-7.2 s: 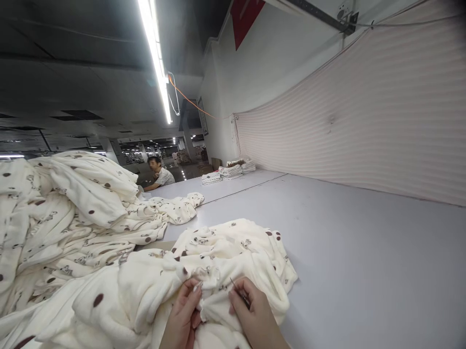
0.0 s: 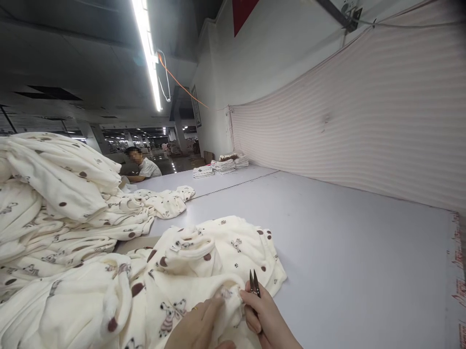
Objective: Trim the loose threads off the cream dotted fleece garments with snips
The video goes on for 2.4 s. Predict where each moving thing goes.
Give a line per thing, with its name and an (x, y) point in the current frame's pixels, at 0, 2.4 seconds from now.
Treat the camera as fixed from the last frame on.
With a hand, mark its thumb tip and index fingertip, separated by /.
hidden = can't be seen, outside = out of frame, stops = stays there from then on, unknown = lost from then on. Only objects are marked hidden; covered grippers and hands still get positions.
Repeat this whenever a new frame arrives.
black thread snips: (254, 285) (221, 256)
cream dotted fleece garment: (211, 276) (192, 286)
right hand: (241, 287)/(248, 292) (209, 255)/(212, 253)

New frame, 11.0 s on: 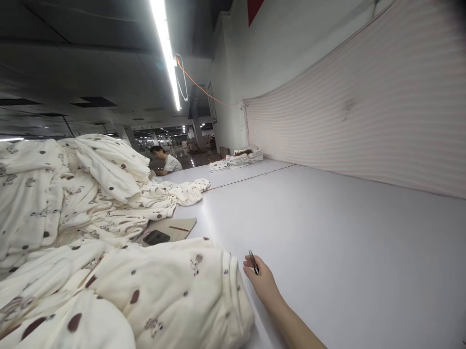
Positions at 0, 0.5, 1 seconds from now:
black thread snips: (253, 263) (248, 300) (231, 296)
cream dotted fleece garment: (178, 291) (177, 297) (175, 301)
right hand: (244, 268)/(241, 262) (236, 305)/(236, 306) (240, 304)/(232, 299)

